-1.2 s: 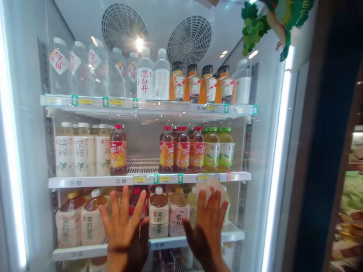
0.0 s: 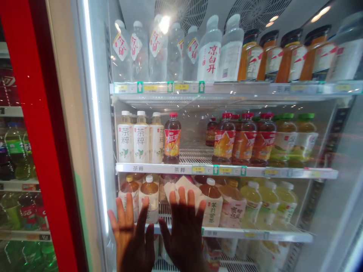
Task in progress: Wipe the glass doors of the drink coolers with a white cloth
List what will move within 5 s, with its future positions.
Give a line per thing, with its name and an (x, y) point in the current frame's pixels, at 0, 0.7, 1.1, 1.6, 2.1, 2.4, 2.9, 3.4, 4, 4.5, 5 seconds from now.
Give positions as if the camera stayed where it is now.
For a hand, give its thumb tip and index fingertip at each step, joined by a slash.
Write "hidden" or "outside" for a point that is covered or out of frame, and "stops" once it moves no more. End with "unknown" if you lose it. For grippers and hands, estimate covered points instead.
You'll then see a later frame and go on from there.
white cloth: (183, 193) (257, 226) (323, 241) outside (343, 231) (304, 253) (226, 236) (170, 238) (188, 220) (275, 200) (310, 182)
left hand: (143, 223)/(147, 203) (211, 229)/(228, 209) (262, 240)/(295, 224) (294, 252)/(317, 236) (267, 256)/(288, 240) (232, 248)/(250, 233) (177, 242)/(186, 229) (139, 245)/(138, 232) (143, 241)/(142, 228) (171, 225)/(180, 215) (273, 209)/(287, 186)
right hand: (162, 224)/(172, 204) (233, 238)/(250, 219) (290, 248)/(317, 233) (327, 261)/outside (301, 257)/(336, 241) (265, 264)/(291, 249) (205, 261)/(220, 244) (153, 259)/(155, 240) (171, 242)/(175, 224) (238, 223)/(259, 205) (293, 209)/(315, 176)

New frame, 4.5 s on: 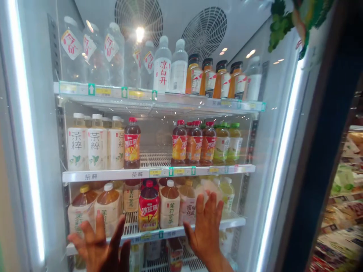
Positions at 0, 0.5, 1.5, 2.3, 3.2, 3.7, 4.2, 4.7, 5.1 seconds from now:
white cloth: (209, 194) (229, 176) (254, 102) (80, 68) (25, 45) outside (290, 30) (280, 61) (231, 98)
left hand: (121, 234)/(122, 222) (203, 202)/(207, 182) (180, 183)/(191, 160) (80, 168)/(74, 138) (64, 161)/(41, 127) (143, 134)/(137, 95) (232, 131)/(256, 88) (239, 140)/(261, 104) (223, 143)/(228, 110)
right hand: (183, 220)/(196, 200) (220, 200)/(230, 171) (218, 145)/(233, 111) (89, 126)/(74, 80) (65, 98)/(35, 62) (180, 43)/outside (254, 71)/(283, 29) (263, 88)/(288, 52) (227, 124)/(235, 91)

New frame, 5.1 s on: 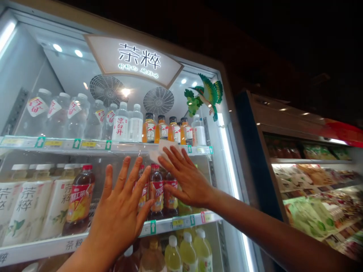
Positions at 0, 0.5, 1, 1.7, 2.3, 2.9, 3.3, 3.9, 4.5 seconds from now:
white cloth: (164, 153) (162, 216) outside outside (166, 267) outside outside outside outside
left hand: (155, 201)/(152, 168) (125, 254)/(125, 223) outside outside outside outside outside outside outside
right hand: (166, 176)/(164, 149) (145, 260)/(150, 226) outside/(155, 265) outside outside outside outside outside outside

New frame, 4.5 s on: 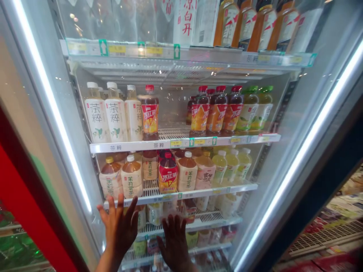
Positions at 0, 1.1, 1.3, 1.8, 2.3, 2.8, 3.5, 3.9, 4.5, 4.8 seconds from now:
white cloth: (174, 218) (195, 199) (216, 192) (258, 183) (283, 190) (251, 185) (172, 197) (152, 206) (161, 174) (182, 173)
left hand: (132, 209)/(135, 200) (163, 211)/(173, 201) (183, 206)/(197, 196) (222, 203)/(239, 192) (223, 203)/(239, 190) (209, 206)/(222, 193) (142, 210)/(147, 197) (118, 219)/(118, 208) (125, 213)/(122, 203) (142, 203)/(145, 192)
right hand: (161, 226)/(163, 212) (182, 215)/(187, 201) (202, 209)/(211, 194) (240, 203)/(256, 189) (259, 197)/(283, 185) (231, 198)/(248, 182) (166, 212)/(166, 195) (140, 221)/(136, 207) (145, 206)/(141, 188) (169, 200)/(167, 182)

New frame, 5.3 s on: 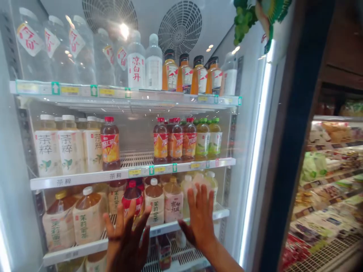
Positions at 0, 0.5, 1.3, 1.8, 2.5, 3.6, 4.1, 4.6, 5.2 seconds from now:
white cloth: (199, 190) (235, 195) (228, 164) (222, 137) (158, 153) (111, 194) (141, 177) (185, 191) (185, 202)
left hand: (144, 225)/(148, 209) (193, 215)/(204, 199) (210, 192)/(213, 171) (188, 183)/(188, 161) (141, 201)/(140, 180) (86, 201)/(75, 183) (106, 220)/(92, 198) (150, 215)/(149, 198) (149, 216)/(155, 203)
right hand: (176, 220)/(186, 195) (222, 216)/(233, 190) (215, 193)/(226, 160) (196, 181)/(209, 148) (133, 206)/(150, 166) (73, 233)/(102, 193) (110, 222)/(128, 189) (169, 224)/(177, 199) (167, 233)/(175, 206)

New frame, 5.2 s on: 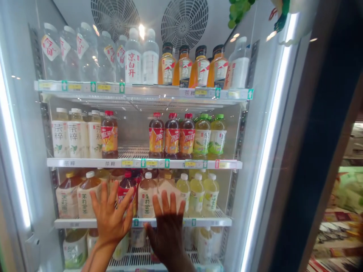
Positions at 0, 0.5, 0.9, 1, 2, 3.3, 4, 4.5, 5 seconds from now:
white cloth: (168, 196) (160, 209) (187, 210) (192, 240) (239, 220) (86, 227) (93, 154) (90, 120) (91, 122)
left hand: (131, 202)/(132, 189) (131, 223)/(133, 213) (132, 235)/(134, 224) (133, 237)/(134, 227) (158, 236)/(162, 222) (69, 236)/(61, 223) (68, 156)/(56, 134) unknown
right hand: (146, 221)/(155, 198) (145, 242)/(149, 219) (171, 238)/(177, 222) (177, 246)/(183, 231) (204, 234)/(226, 223) (76, 238)/(74, 221) (81, 175)/(75, 151) (74, 155)/(73, 124) (72, 157)/(74, 118)

